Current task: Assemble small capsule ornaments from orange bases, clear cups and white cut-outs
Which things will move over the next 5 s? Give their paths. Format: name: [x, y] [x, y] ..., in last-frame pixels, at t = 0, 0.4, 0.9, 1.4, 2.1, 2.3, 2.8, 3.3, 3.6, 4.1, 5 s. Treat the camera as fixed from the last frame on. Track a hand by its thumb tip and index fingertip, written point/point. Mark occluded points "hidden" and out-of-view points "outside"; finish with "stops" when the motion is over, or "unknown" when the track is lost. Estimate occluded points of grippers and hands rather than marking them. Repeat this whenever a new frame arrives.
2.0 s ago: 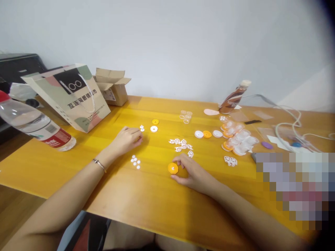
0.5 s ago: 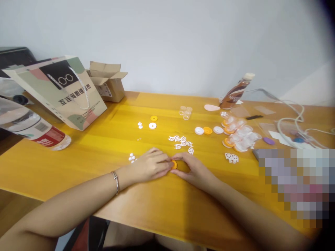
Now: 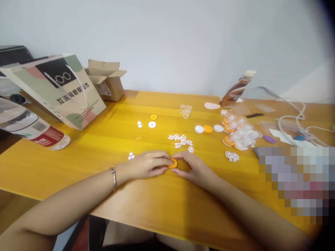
small white round piece: [131, 153] [131, 153] [131, 153] [131, 153] [131, 153] [131, 154] [137, 150] [139, 149] hidden hidden hidden
left hand: [165, 169]/[175, 165] [164, 168]/[173, 164] [164, 169]/[173, 165] [166, 171]/[166, 169] [139, 146]/[141, 149] [130, 152]/[133, 152] [137, 149]/[137, 150] [138, 148]/[138, 151] [142, 147]/[142, 149] [169, 166]/[163, 165] [167, 170]/[166, 170]
right hand: [174, 168]/[172, 160] [175, 168]/[172, 162] [175, 169]/[172, 164] [174, 169]/[173, 170] [173, 167]/[172, 166] [173, 169]/[173, 165] [175, 167]/[173, 162] [176, 167]/[175, 164] [175, 166]/[174, 163] [174, 168]/[172, 165] [175, 168]/[172, 166]

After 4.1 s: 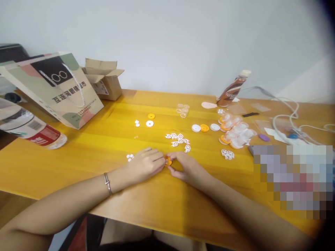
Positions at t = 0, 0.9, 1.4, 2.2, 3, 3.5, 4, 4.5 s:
small white round piece: [128, 156] [128, 156] [128, 156] [132, 154] [158, 153] [163, 156] [165, 159] [166, 161]
left hand: [166, 164]/[161, 163] [164, 168]/[163, 168] [135, 152]/[136, 151] [131, 154]/[132, 154] [156, 155]/[159, 154] [163, 157]/[167, 156] [164, 157]/[167, 160] [165, 158]/[167, 160]
right hand: [171, 166]/[169, 163] [172, 166]/[169, 164] [171, 165]/[168, 162] [171, 165]/[166, 162] [165, 165]/[170, 157] [167, 166]/[166, 158] [166, 167]/[167, 161] [165, 168]/[167, 162]

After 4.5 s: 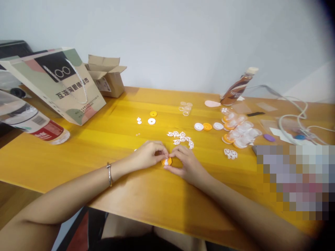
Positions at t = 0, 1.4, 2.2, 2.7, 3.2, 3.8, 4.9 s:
small white round piece: [166, 164] hidden hidden [171, 161] [171, 163] [172, 160] hidden
white round cover disc: [198, 127] [198, 127] [198, 127] [198, 127] [197, 126] [159, 139] [170, 157]
left hand: [167, 156]/[168, 158] [169, 159]/[169, 159] [169, 159]/[170, 158] [180, 137]/[181, 136] [198, 126]/[195, 126] [156, 138]/[163, 130] [168, 161]/[177, 152]
right hand: [166, 166]/[168, 160] [167, 165]/[170, 154] [170, 164]/[169, 152] [172, 164]/[171, 153] [172, 166]/[170, 154] [173, 164]/[172, 152] [172, 162]/[172, 154]

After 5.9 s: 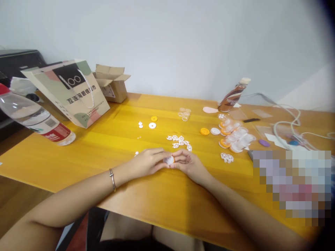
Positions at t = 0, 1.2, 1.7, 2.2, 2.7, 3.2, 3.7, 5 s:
white round cover disc: [170, 160] [167, 171] stops
white perforated cut-out plate: [224, 156] [219, 155] [198, 151] [180, 152] [176, 154] [173, 156] stops
white lacy cut-out: [175, 146] [175, 146] [174, 145] [170, 146] [165, 147] [171, 155] stops
left hand: [168, 165]/[173, 156] [171, 169]/[178, 155] [172, 153]/[177, 150] [163, 146]/[170, 144] [165, 148]/[169, 148] [171, 158]/[175, 155] [168, 155]/[176, 152] [171, 154]/[173, 152]
right hand: [171, 165]/[174, 157] [215, 155]/[218, 152] [197, 151]/[196, 149] [180, 149]/[180, 145] [177, 152]/[178, 152] [174, 157]/[171, 153] [174, 157]/[174, 156] [173, 159]/[172, 156]

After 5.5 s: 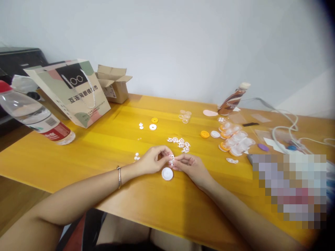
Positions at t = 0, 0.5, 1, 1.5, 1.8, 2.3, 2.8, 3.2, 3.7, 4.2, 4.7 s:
white perforated cut-out plate: [172, 160] [175, 160] [175, 156] [176, 155] [176, 154] [174, 157] [174, 157] [173, 157] [173, 156] [173, 157] [168, 158]
white lacy cut-out: [170, 140] [170, 140] [170, 139] [168, 145] [167, 148] [173, 156] [173, 157] [172, 155] [173, 155] [172, 156] [168, 156]
left hand: [173, 157]/[172, 157] [173, 159]/[177, 159] [168, 152]/[175, 142] [165, 149]/[172, 147] [167, 150]/[173, 142] [172, 158]/[179, 154] [171, 157]/[179, 153] [172, 158]/[177, 154] [173, 158]/[175, 151] [174, 157]/[172, 155] [169, 159]/[169, 156]
right hand: [173, 163]/[173, 162] [176, 164]/[176, 156] [177, 158]/[176, 155] [177, 158]/[177, 152] [176, 159]/[177, 152] [175, 162]/[173, 153] [174, 163]/[173, 156] [173, 163]/[173, 155] [175, 159]/[173, 155] [174, 159]/[172, 157] [167, 182]/[170, 166]

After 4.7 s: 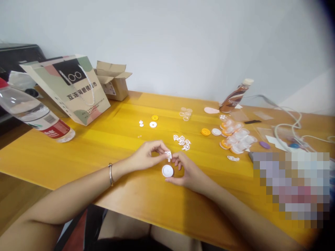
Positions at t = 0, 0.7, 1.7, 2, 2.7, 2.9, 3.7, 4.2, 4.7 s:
white round cover disc: [167, 171] [168, 167] [173, 165] [173, 164] [175, 157] [174, 159] [174, 161] [173, 164] [171, 165]
white perforated cut-out plate: [168, 155] [168, 166] [172, 164] [173, 163] [175, 156] [174, 158] hidden hidden hidden
white lacy cut-out: [168, 154] [168, 165] hidden hidden hidden hidden hidden hidden hidden
clear plastic cup: [186, 119] hidden [190, 117] [192, 122] [169, 145] [171, 153] [169, 156] [167, 159] [170, 164]
left hand: [170, 157]/[169, 154] [168, 169]/[170, 169] [192, 116]/[189, 113] [192, 119]/[188, 117] [169, 151]/[171, 142] [171, 158]/[173, 148] [172, 158]/[167, 155] [170, 166]/[168, 158] [173, 159]/[167, 161]
right hand: [168, 180]/[170, 163] [169, 172]/[170, 167] [170, 171]/[170, 163] [171, 171]/[169, 162] [172, 163]/[169, 154] [171, 165]/[167, 156] [169, 167]/[167, 165] [169, 171]/[166, 168] [166, 171]/[166, 168]

